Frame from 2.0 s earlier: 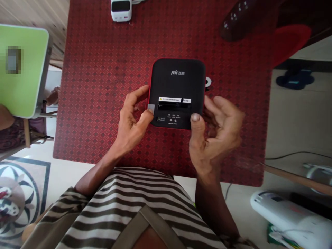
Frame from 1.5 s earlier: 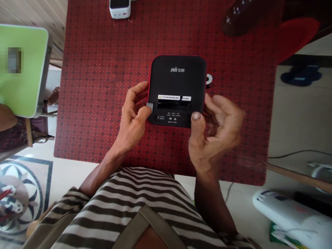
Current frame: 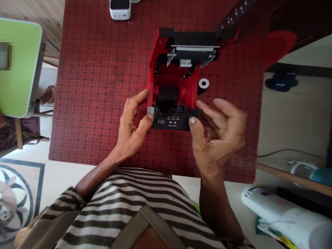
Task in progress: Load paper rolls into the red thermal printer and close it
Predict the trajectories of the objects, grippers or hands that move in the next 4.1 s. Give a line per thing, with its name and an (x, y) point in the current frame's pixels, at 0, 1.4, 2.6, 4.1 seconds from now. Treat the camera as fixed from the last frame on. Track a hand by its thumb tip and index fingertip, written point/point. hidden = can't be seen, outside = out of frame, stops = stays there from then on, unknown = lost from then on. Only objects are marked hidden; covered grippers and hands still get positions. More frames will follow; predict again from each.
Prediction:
black paper roll with white ends: (168, 95) (167, 89) (201, 124) hidden
right hand: (186, 121)/(210, 99) (162, 93)/(162, 91) (187, 129)/(193, 119) unknown

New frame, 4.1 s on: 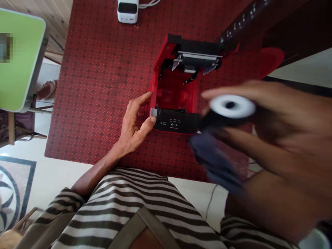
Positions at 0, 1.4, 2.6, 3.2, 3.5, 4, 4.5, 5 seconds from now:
black paper roll with white ends: hidden (173, 95) (168, 100) (166, 101) (167, 94) (171, 100) (172, 96) (170, 104)
left hand: (154, 122)/(152, 94) (155, 126)/(153, 94) (154, 123)/(153, 95) (156, 122)/(152, 88) (166, 106)/(166, 87) (171, 104)/(166, 99) (160, 65)/(164, 43) (182, 63)/(180, 75)

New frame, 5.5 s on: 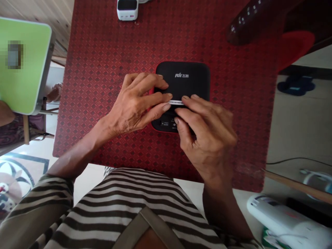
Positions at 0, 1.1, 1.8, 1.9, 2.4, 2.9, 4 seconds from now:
red and black thermal printer with hinged lid: (181, 96) (181, 98) (180, 89) (180, 91) (183, 86) (179, 85) (179, 82)
black paper roll with white ends: hidden hidden (174, 99) (174, 99) (173, 93) (174, 91) (255, 110)
left hand: (171, 111)/(170, 102) (157, 110)/(155, 91) (157, 108)/(155, 89) (157, 108)/(153, 89) (156, 111)/(153, 91) (156, 112)/(154, 93) (153, 111)/(151, 91)
right hand: (178, 121)/(165, 111) (202, 117)/(220, 94) (199, 117)/(214, 95) (203, 117)/(208, 93) (169, 95)/(164, 97) (165, 94)/(163, 94) (221, 112)/(236, 104)

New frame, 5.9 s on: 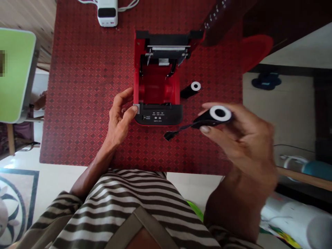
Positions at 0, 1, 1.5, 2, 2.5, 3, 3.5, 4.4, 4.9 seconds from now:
red and black thermal printer with hinged lid: (160, 83) (154, 80) stops
black paper roll with white ends: hidden (153, 89) (155, 91) (147, 93) (148, 88) (149, 89) (149, 89) (152, 87) (153, 91)
left hand: (135, 107)/(134, 91) (138, 107)/(137, 94) (139, 108)/(138, 94) (138, 108)/(137, 94) (138, 108)/(137, 93) (139, 108)/(137, 93) (139, 107)/(137, 93) (150, 99)/(155, 96) (152, 107)/(157, 108)

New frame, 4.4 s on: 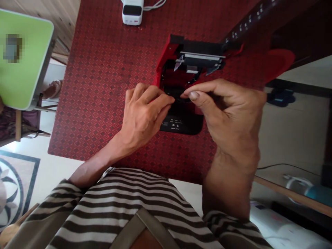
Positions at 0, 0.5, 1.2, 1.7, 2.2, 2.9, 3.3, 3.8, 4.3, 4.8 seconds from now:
red and black thermal printer with hinged lid: (182, 87) (182, 87) (182, 87) (181, 97) (181, 98) (181, 101) (178, 101) (179, 101) (179, 96) (177, 96)
black paper roll with white ends: (175, 93) (174, 97) (174, 98) (173, 106) hidden hidden hidden hidden (175, 100) (175, 100)
left hand: (170, 104)/(174, 101) (172, 113)/(175, 114) (174, 115)/(177, 90) (176, 85)/(185, 68) (166, 141)/(170, 103) (154, 118)/(149, 87) (154, 112)/(150, 92) (155, 111)/(152, 92) (154, 112)/(152, 92) (155, 122)/(149, 95)
right hand: (190, 90)/(179, 100) (183, 113)/(168, 117) (183, 121)/(168, 122) (184, 124)/(170, 121) (181, 124)/(173, 119) (205, 123)/(224, 103) (207, 123)/(208, 106) (200, 125)/(213, 104) (194, 124)/(207, 105) (195, 125)/(208, 105)

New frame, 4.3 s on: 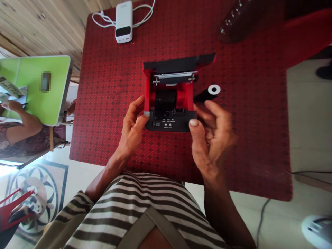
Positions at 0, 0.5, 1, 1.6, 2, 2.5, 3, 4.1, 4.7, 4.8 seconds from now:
red and black thermal printer with hinged lid: (170, 97) (167, 97) (167, 97) (167, 96) (166, 96) (166, 95) (167, 96) (164, 97) stops
black paper roll with white ends: (166, 100) (166, 100) (163, 100) (161, 102) (161, 100) (209, 133) (197, 127) (189, 134) hidden hidden
black paper roll with white ends: (211, 92) (211, 92) (211, 92) (211, 92) (211, 92) (211, 92) (211, 92) hidden (166, 104) (166, 103)
left hand: (148, 115)/(146, 97) (149, 124)/(142, 100) (149, 124)/(143, 101) (150, 124)/(143, 101) (150, 124)/(143, 101) (147, 124)/(142, 100) (147, 125)/(143, 101) (146, 123)/(144, 103) (142, 121)/(146, 105) (142, 121)/(146, 105)
right hand: (189, 122)/(200, 101) (187, 122)/(198, 101) (166, 100)/(159, 102) (165, 102)/(158, 102) (169, 102)/(162, 100) (203, 138)/(204, 127) (191, 135)/(195, 119) unknown

